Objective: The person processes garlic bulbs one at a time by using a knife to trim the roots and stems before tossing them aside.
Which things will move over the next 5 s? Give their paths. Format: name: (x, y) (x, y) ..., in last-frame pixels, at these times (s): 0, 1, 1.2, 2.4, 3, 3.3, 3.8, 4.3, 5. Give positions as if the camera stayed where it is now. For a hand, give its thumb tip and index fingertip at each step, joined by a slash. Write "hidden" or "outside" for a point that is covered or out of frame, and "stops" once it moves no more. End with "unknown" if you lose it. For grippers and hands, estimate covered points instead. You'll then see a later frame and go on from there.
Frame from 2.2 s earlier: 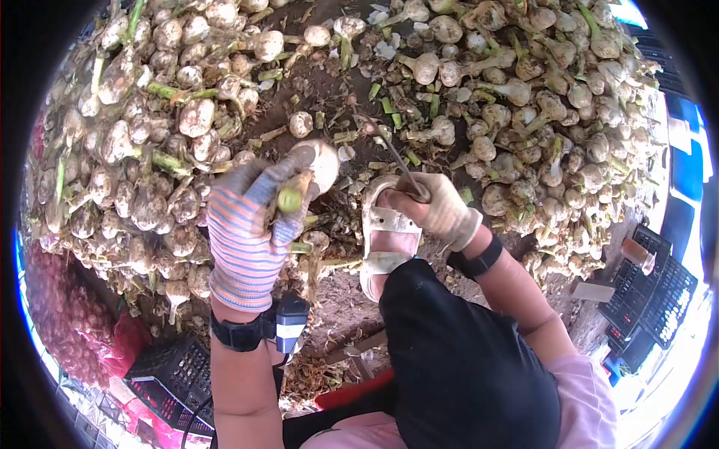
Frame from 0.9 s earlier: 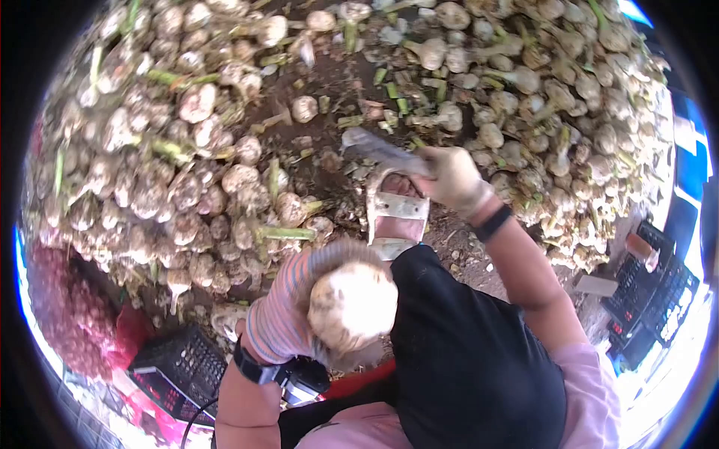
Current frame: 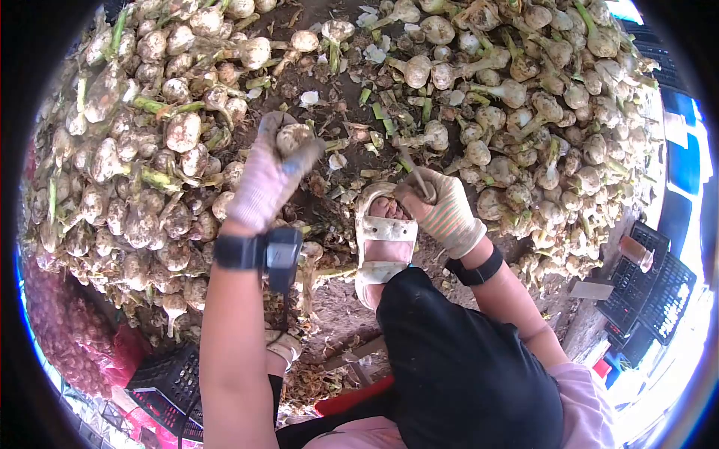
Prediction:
broad steel knife: (413, 174) (372, 263) (369, 190) (416, 164) (392, 177) (326, 229) (360, 203) (308, 256) (352, 222)
small round garlic bulb: (293, 139) (354, 250) (334, 270) (312, 158) hidden hidden hidden hidden hidden
garlic bulb with green stem: (279, 241) (279, 241) (279, 241) hidden hidden hidden (312, 210) (296, 226) (320, 321)
left hand: (299, 124)/(292, 117) (378, 290)/(358, 232) (377, 286)/(333, 229) (327, 220)/(330, 183) (298, 238)/(296, 213) (298, 239)/(294, 214) (300, 253)/(290, 218) (317, 280)/(307, 240) (338, 335)/(332, 271)
right hand: (401, 196)/(400, 185) (388, 276)/(376, 217) (395, 216)/(395, 197) (390, 223)/(384, 217) (389, 224)/(383, 214) (361, 240)/(365, 226) (364, 244)/(367, 240) (361, 261)/(366, 246) (380, 235)/(373, 215)

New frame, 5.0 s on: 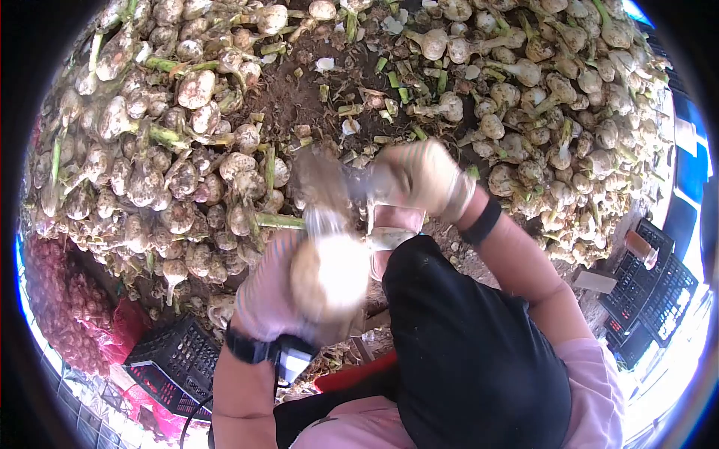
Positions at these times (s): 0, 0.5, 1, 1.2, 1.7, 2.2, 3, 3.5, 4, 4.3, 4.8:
broad steel knife: (365, 182) (418, 115) (420, 133) (406, 148) (339, 201) (314, 245) (331, 240) (404, 123) (427, 122) (439, 122) (395, 148)
garlic bulb with green stem: (330, 275) (617, 179) hidden hidden hidden hidden hidden hidden hidden hidden hidden
garlic bulb with pale stem: hidden hidden hidden hidden (273, 173) (313, 199) (328, 207) (268, 193) (395, 99) hidden hidden
left hand: (349, 293)/(345, 226) (454, 261)/(481, 165) (317, 238)/(307, 192) (305, 237)/(309, 199) (308, 222)/(275, 167) (337, 233)/(302, 181) (334, 228)/(318, 182) (237, 198)/(261, 145) (372, 144)/(342, 109) (338, 249)/(332, 224) (331, 229)/(326, 204)
right hand: (394, 197)/(388, 176) (415, 161)/(408, 164) (412, 176)/(410, 173) (403, 183)/(400, 174) (389, 211)/(387, 186) (375, 221)/(365, 197) (385, 218)/(380, 194) (394, 186)/(396, 187) (408, 173)/(400, 165) (410, 173)/(409, 175) (401, 193)/(402, 178)

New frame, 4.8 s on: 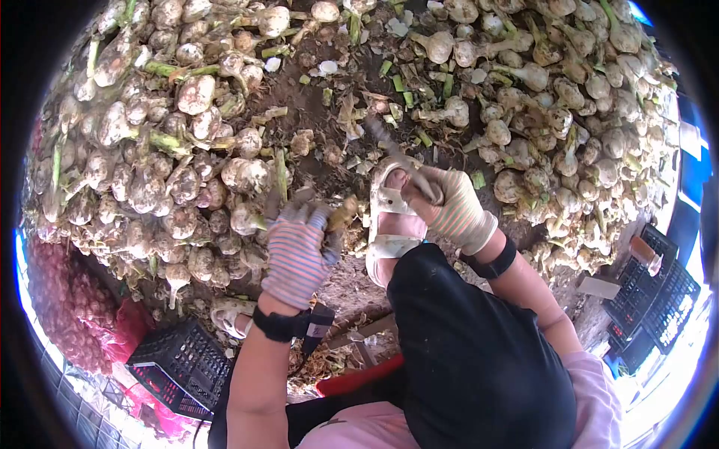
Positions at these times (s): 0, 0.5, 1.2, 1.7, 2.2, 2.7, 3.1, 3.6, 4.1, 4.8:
broad steel knife: (399, 155) (411, 168) (319, 239) (345, 280) (435, 142) (437, 125) (422, 130) (331, 230) (340, 265) (404, 149)
garlic bulb with green stem: hidden (273, 200) (291, 207) (330, 245) (280, 180) hidden hidden hidden hidden hidden
garlic bulb with long green stem: hidden hidden hidden (300, 203) hidden hidden hidden (308, 181) (342, 221) (305, 227)
left hand: (334, 237)/(328, 211) (299, 227)/(292, 204) (314, 253)/(308, 204) (339, 259)/(329, 213) (325, 225)/(318, 166) (332, 216)/(334, 204) (312, 207)/(325, 168) (339, 236)/(328, 176) (344, 246)/(343, 195) (239, 168)/(278, 186)
right hand: (405, 201)/(406, 185) (411, 206)/(403, 188) (381, 239)/(380, 216) (380, 237)/(367, 214) (420, 164)/(420, 155) (421, 170)/(422, 172) (411, 177)/(410, 176) (396, 222)/(394, 196) (397, 216)/(381, 187) (384, 210)/(387, 205)

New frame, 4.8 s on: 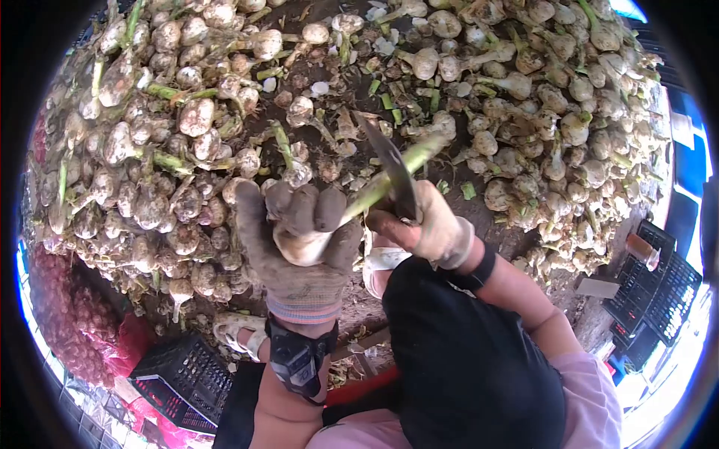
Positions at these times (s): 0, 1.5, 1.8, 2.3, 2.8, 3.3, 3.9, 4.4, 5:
broad steel knife: (391, 166) (318, 243) (312, 257) (379, 169) (413, 145) (420, 162) (418, 147) (403, 192) (334, 198)
garlic bulb with long green stem: (298, 173) (314, 205) (324, 215) (377, 317) (315, 221) (266, 208) hidden hidden hidden
small garlic bulb with stem: hidden hidden hidden (297, 220) hidden hidden hidden (274, 239) (324, 214)
left hand: (240, 188)/(275, 204) (286, 232)/(297, 205) (323, 233)/(311, 199) (397, 354)/(400, 282) (311, 229)/(315, 172) (215, 174)/(244, 161) (317, 219)/(313, 202) (312, 231)/(301, 211) (329, 233)/(321, 212)
right hand: (374, 224)/(377, 219) (378, 238)/(376, 217) (380, 243)/(381, 223) (408, 192)/(406, 176) (405, 199)/(402, 194) (407, 212)/(403, 213) (406, 193)/(408, 196) (403, 219)/(398, 204) (377, 231)/(381, 216)

